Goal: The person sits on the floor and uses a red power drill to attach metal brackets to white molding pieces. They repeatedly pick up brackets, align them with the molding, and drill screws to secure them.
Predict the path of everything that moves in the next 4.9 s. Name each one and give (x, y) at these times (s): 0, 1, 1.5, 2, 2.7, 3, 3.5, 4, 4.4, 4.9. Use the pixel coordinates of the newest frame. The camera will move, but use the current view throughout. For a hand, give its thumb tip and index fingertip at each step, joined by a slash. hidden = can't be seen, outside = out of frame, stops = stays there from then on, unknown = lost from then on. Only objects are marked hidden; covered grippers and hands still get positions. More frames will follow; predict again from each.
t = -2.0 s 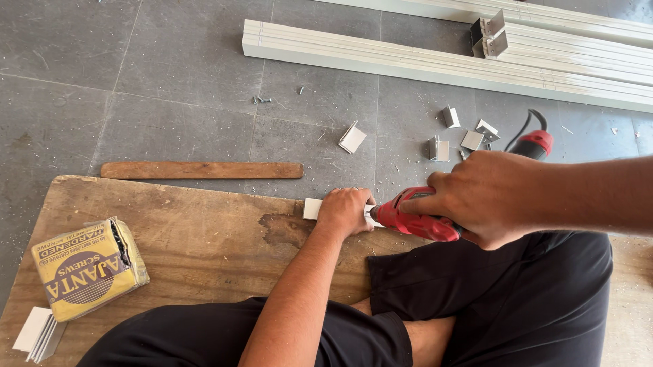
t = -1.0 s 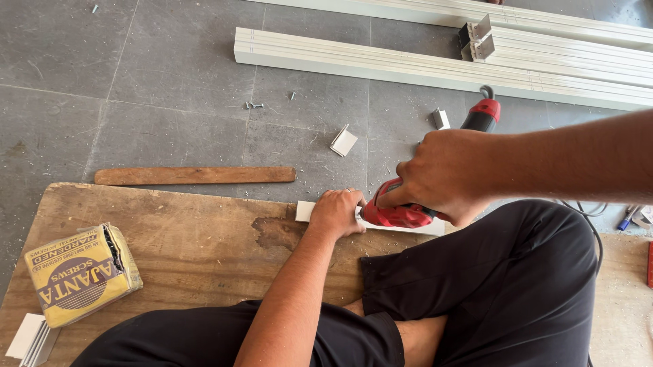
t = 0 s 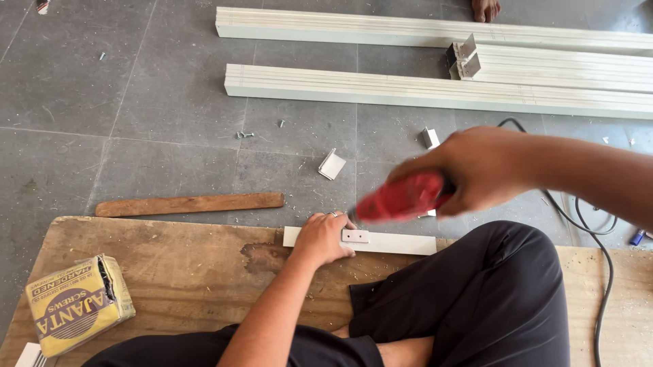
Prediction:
red power drill: (406, 197) (450, 155) (443, 154) (440, 159) (436, 177) (422, 212) (415, 217) (401, 232) (392, 232) (392, 231)
small metal angle bracket: (355, 236) (395, 139) stops
small metal angle bracket: (332, 165) (334, 164) (342, 166) (351, 235) stops
left hand: (354, 257)/(351, 229) (323, 171)/(316, 163) (330, 166)/(322, 161) (347, 244)/(344, 222) (357, 256)/(350, 228) (357, 255)/(352, 229) stops
right hand: (439, 218)/(387, 179) (457, 155)/(450, 152) (450, 156)/(442, 153) (446, 160)/(439, 156) (451, 199)/(429, 161) (442, 239)/(411, 192) (435, 245)/(404, 198) (434, 255)/(382, 216) (425, 241)/(375, 218) (423, 239)/(371, 222)

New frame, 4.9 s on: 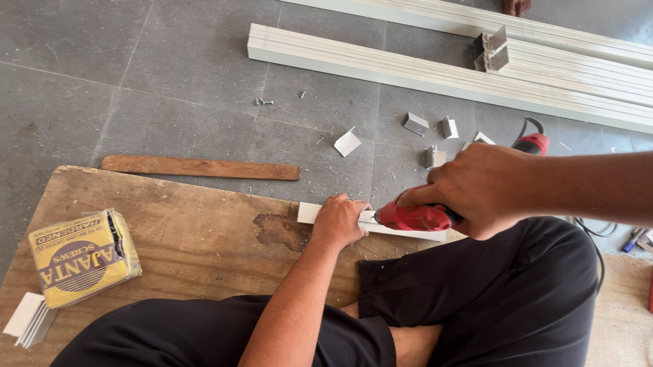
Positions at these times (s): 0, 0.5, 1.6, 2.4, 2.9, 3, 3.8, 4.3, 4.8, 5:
red power drill: (421, 212) (420, 209) (435, 194) (421, 202) (421, 204) (421, 203) (416, 202) (410, 209) stops
right hand: (455, 223)/(400, 202) (455, 220)/(395, 204) (475, 210)/(413, 178) (448, 230)/(403, 184) (449, 230)/(404, 186) (451, 230)/(406, 186) (441, 229)/(402, 182) (450, 232)/(397, 189) (442, 224)/(383, 198) (440, 216)/(386, 199)

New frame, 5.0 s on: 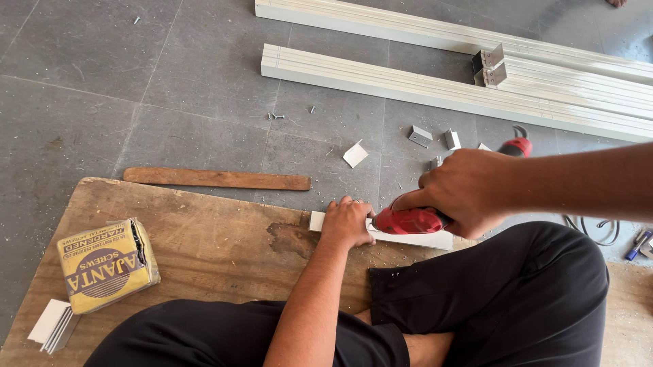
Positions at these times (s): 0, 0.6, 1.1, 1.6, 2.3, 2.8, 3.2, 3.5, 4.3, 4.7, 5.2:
red power drill: (416, 215) (418, 214) (422, 214) (441, 183) (497, 146) (499, 146) (483, 145) (481, 146) stops
small metal angle bracket: (371, 225) (370, 225) (370, 223) (372, 226) (363, 196) (402, 123) stops
small metal angle bracket: (355, 155) (355, 155) (355, 155) (355, 155) (355, 155) (355, 155) (352, 149) (353, 127) (348, 165) (349, 218) hidden
left hand: (374, 246)/(372, 218) (373, 247)/(371, 219) (373, 246)/(371, 218) (374, 245)/(370, 217) (367, 195)/(356, 189) (333, 153)/(329, 163) (341, 144)/(334, 143) (344, 134)/(343, 131) (335, 161)/(329, 155) (327, 185)/(327, 204) (336, 233)/(333, 213)
right hand: (449, 223)/(397, 207) (459, 220)/(401, 211) (461, 217)/(395, 216) (485, 202)/(428, 169) (495, 155)/(504, 136) (502, 151)/(497, 148) (487, 151)/(484, 147) (484, 152)/(479, 148) (479, 154)/(477, 141) (478, 153)/(473, 147) (479, 154)/(476, 149)

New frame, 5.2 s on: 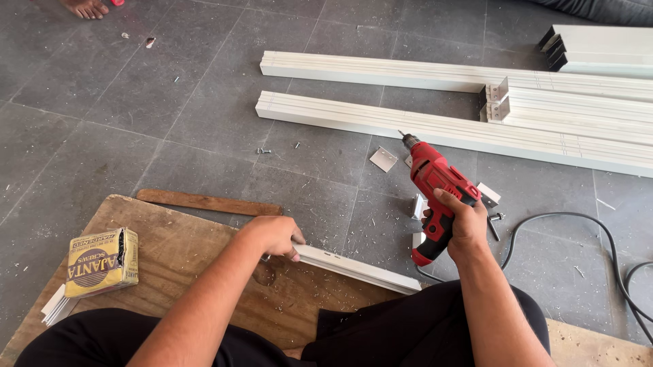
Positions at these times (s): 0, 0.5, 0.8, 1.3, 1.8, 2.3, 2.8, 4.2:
red power drill: (440, 187) (440, 185) (433, 190) (434, 198) (430, 194) (473, 182) (458, 183) (360, 259)
small metal angle bracket: hidden hidden hidden (334, 223) (318, 249) (319, 259) (327, 258) (331, 259)
left hand: (296, 262)/(301, 243) (300, 269)/(305, 242) (301, 265)/(299, 228) (344, 217)/(341, 217) (331, 258)/(327, 239) (325, 270)/(327, 249) (331, 270)/(331, 246) (335, 281)/(338, 250)
right hand: (437, 192)/(443, 187) (439, 191)/(447, 181) (432, 196)/(439, 190) (433, 202)/(441, 194) (429, 200)/(435, 192) (462, 191)/(485, 169) (449, 197)/(471, 171) (371, 294)/(366, 235)

